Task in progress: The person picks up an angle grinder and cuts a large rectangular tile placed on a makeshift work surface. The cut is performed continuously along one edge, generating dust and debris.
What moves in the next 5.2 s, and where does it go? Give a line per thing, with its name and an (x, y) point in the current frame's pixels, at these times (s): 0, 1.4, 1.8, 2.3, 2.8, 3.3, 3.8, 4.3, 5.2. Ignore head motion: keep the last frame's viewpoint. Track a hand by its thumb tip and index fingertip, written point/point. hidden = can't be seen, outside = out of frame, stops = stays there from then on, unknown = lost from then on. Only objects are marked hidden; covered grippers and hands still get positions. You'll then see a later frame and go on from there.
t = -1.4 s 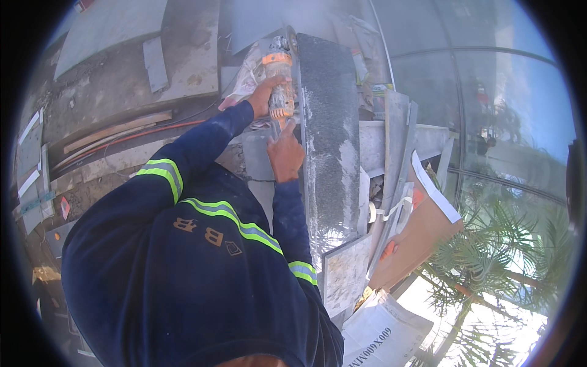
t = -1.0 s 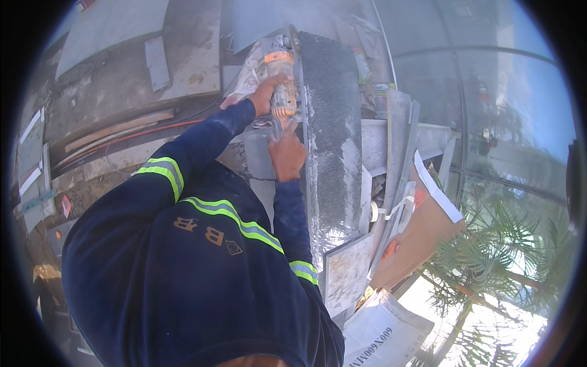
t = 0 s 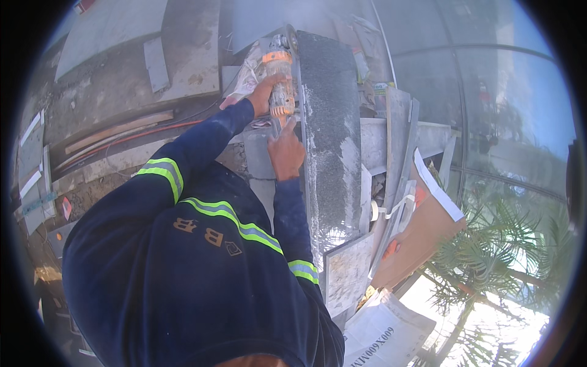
right hand: (269, 138)/(296, 120) (270, 139)/(296, 122) (270, 143)/(296, 127) stops

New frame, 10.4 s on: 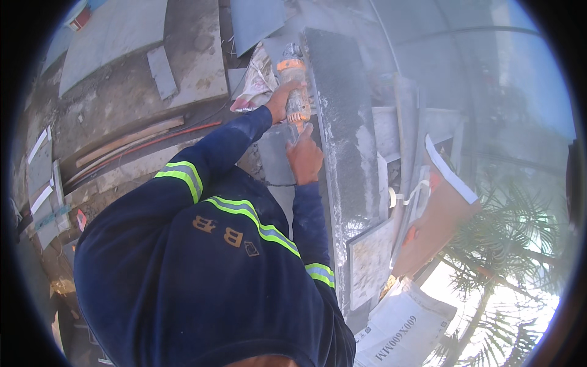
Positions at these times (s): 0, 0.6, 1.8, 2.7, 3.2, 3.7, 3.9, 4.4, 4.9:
left hand: (302, 83)/(305, 86) (301, 90)/(304, 94) (301, 89)/(304, 93) (302, 92)/(304, 96) (301, 91)/(304, 93) (300, 94)/(303, 98) stops
right hand: (289, 143)/(313, 126) (289, 152)/(311, 133) (289, 150)/(311, 131) (289, 154)/(312, 135) (289, 150)/(312, 133) (288, 156)/(311, 138) stops

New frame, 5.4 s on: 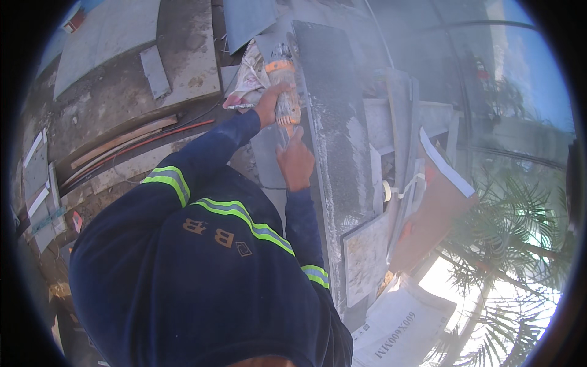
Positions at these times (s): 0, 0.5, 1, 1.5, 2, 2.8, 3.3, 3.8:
right hand: (278, 148)/(302, 130) (280, 156)/(302, 135) (279, 147)/(304, 129) (279, 157)/(303, 136) (280, 148)/(303, 131) (280, 157)/(303, 139) (280, 152)/(303, 135) (279, 160)/(303, 141)

